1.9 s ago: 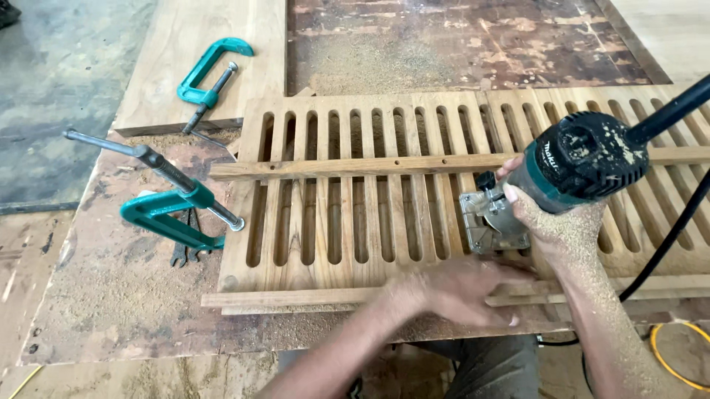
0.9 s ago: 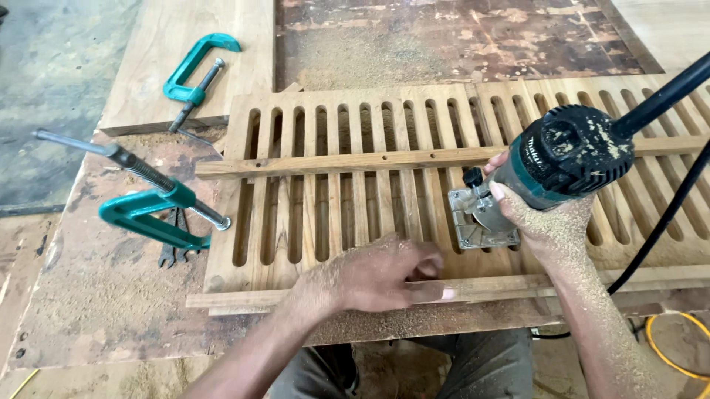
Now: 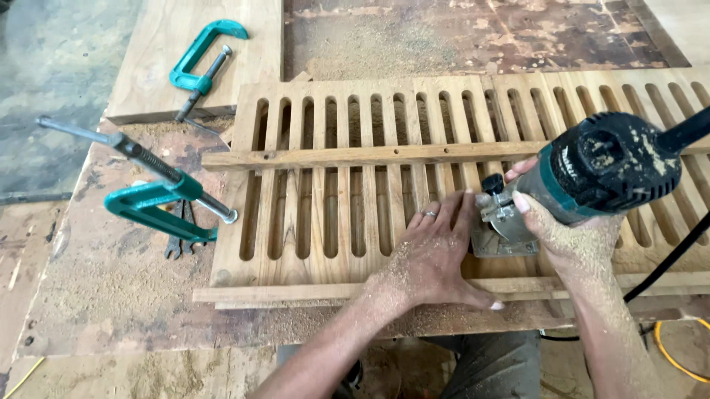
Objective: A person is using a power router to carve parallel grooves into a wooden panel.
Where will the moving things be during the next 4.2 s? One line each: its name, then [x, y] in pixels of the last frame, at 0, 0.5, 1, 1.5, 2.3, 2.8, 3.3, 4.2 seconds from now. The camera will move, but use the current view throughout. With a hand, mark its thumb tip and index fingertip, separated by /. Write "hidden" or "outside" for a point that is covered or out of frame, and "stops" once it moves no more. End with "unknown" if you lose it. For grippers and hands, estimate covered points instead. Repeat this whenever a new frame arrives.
teal and black trim router: [571, 181] [579, 197] [579, 208] [576, 212] [575, 211] [576, 210] [567, 187] [584, 144]
left hand: [500, 309]/[470, 187] [494, 307]/[474, 201] [493, 307]/[475, 208] [493, 311]/[472, 210] [493, 309]/[465, 219] [492, 308]/[464, 218] [500, 307]/[463, 200] [507, 307]/[468, 203]
right hand: [514, 193]/[536, 167] [519, 207]/[533, 187] [523, 218]/[542, 193] [527, 221]/[543, 197] [525, 223]/[535, 196] [529, 220]/[541, 192] [518, 193]/[533, 177] [568, 150]/[546, 133]

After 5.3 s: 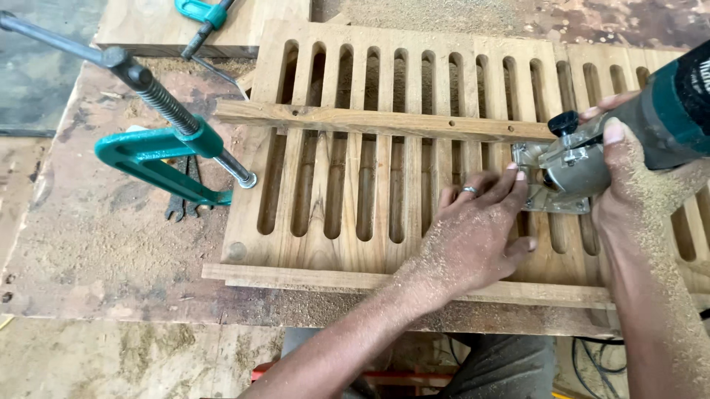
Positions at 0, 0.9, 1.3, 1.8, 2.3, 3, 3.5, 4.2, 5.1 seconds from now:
teal and black trim router: [655, 124] [679, 179] [698, 212] [692, 188] [697, 223] [689, 223] [678, 171] [643, 123] [673, 199]
left hand: [531, 245]/[522, 181] [552, 282]/[541, 219] [590, 311]/[581, 275] [585, 346]/[582, 303] [507, 304]/[469, 277] [504, 300]/[469, 278] [532, 311]/[484, 268] [511, 204]/[523, 165] [564, 275]/[549, 226]
right hand: [603, 127]/[628, 110] [614, 183]/[630, 164] [619, 215]/[635, 189] [615, 195]/[647, 167] [617, 226]/[640, 196] [614, 230]/[645, 195] [606, 174]/[629, 150] [594, 126]/[625, 100] [592, 194]/[608, 169]

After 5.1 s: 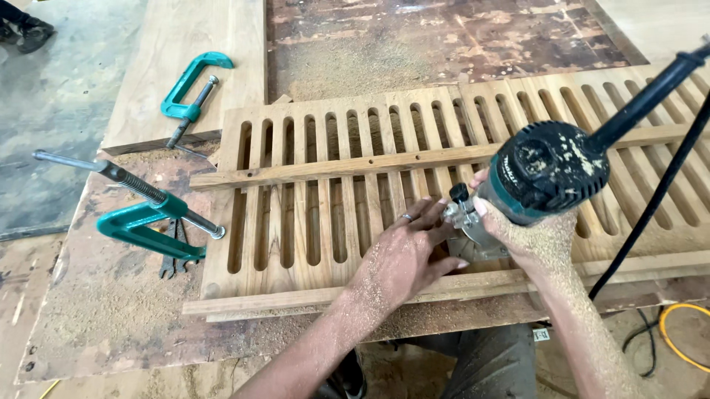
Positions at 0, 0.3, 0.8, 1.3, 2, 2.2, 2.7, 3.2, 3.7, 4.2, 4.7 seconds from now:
teal and black trim router: [521, 191] [517, 174] [497, 129] [505, 118] [529, 132] [541, 154] [550, 170] [548, 166] [541, 148] [536, 135] [539, 132]
left hand: [466, 264]/[454, 228] [458, 259]/[452, 218] [458, 236]/[446, 206] [484, 224]/[466, 206] [492, 243]/[481, 217] [491, 253]/[483, 218] [483, 257]/[474, 212] [479, 248]/[469, 198] [475, 231]/[466, 187] [465, 221]/[459, 183] [449, 242]/[459, 177]
right hand: [465, 198]/[473, 177] [462, 180]/[469, 164] [452, 130]/[484, 107] [458, 123]/[461, 127] [491, 136]/[513, 114] [498, 152]/[512, 140] [503, 175]/[524, 156] [500, 169]/[519, 149] [493, 158]/[505, 144] [490, 147]/[501, 128] [493, 141]/[507, 124]

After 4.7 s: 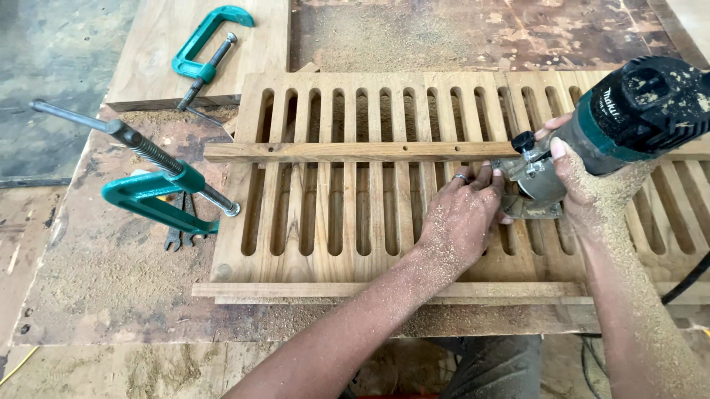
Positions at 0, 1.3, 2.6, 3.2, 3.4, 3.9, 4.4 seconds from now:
teal and black trim router: [605, 131] [616, 182] [613, 169] [616, 172] [612, 171] [627, 201] [633, 217]
left hand: [475, 240]/[497, 171] [522, 251]/[512, 209] [521, 298]/[523, 281] [535, 342]/[523, 280] [500, 308]/[490, 273] [528, 318]/[513, 202] [515, 311]/[513, 209]
right hand: [553, 137]/[573, 119] [561, 183]/[587, 173] [557, 166]/[591, 144] [561, 174]/[618, 131] [557, 175]/[602, 143] [560, 205]/[590, 178] [567, 216]/[590, 196]

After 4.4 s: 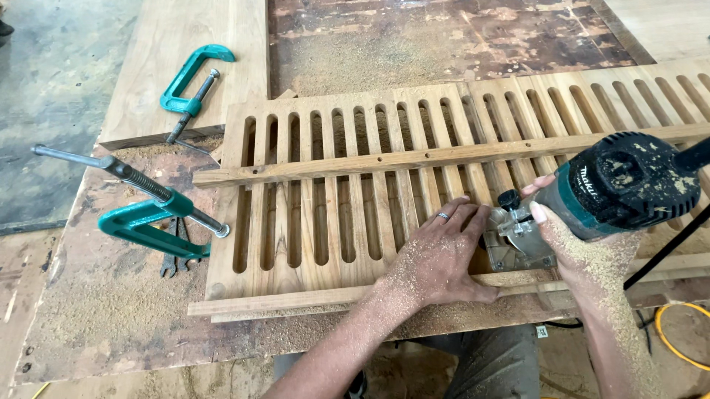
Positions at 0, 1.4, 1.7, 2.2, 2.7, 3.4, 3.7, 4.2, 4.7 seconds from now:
teal and black trim router: [588, 199] [586, 202] [579, 195] [561, 147] [557, 136] [550, 132] [552, 130] [549, 133] [556, 136]
left hand: [498, 299]/[486, 204] [499, 303]/[479, 214] [502, 302]/[480, 205] [509, 304]/[476, 192] [509, 303]/[475, 194] [513, 305]/[474, 195] [515, 307]/[473, 195] [490, 242]/[472, 187] [488, 245]/[481, 187]
right hand: [532, 205]/[549, 185] [537, 209]/[548, 185] [536, 195]/[535, 181] [517, 148]/[527, 141] [514, 142]/[531, 131] [510, 134]/[532, 120] [513, 133]/[534, 124] [511, 132]/[521, 127] [518, 134]/[534, 120]

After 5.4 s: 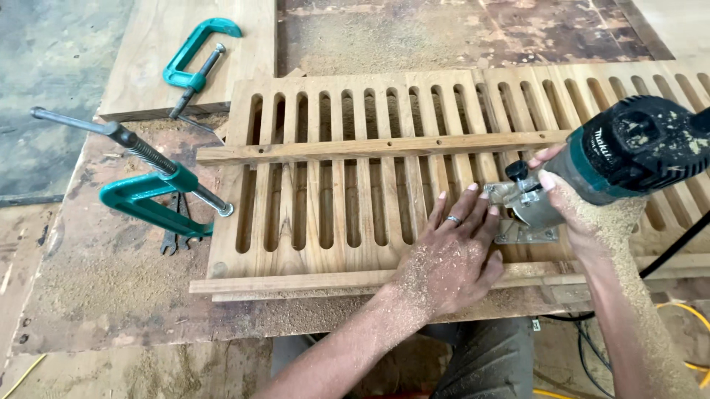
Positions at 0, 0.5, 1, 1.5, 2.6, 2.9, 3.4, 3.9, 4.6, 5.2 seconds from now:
teal and black trim router: [588, 168] [602, 195] [597, 198] [591, 180] [566, 129] [565, 125] [568, 125] [576, 132] [587, 146] [556, 103]
left hand: [500, 256]/[495, 213] [515, 294]/[501, 238] [503, 291]/[491, 218] [502, 289]/[487, 212] [514, 288]/[488, 199] [523, 285]/[485, 198] [501, 232]/[486, 175] [498, 237]/[490, 179] [508, 236]/[497, 184] [524, 213]/[497, 187]
right hand: [539, 174]/[544, 159] [547, 200]/[559, 182] [545, 206]/[558, 182] [541, 188]/[550, 172] [523, 129]/[554, 102] [523, 126]/[566, 95] [527, 126]/[572, 94] [528, 136]/[551, 121] [532, 150]/[553, 139] [499, 99]/[504, 108]

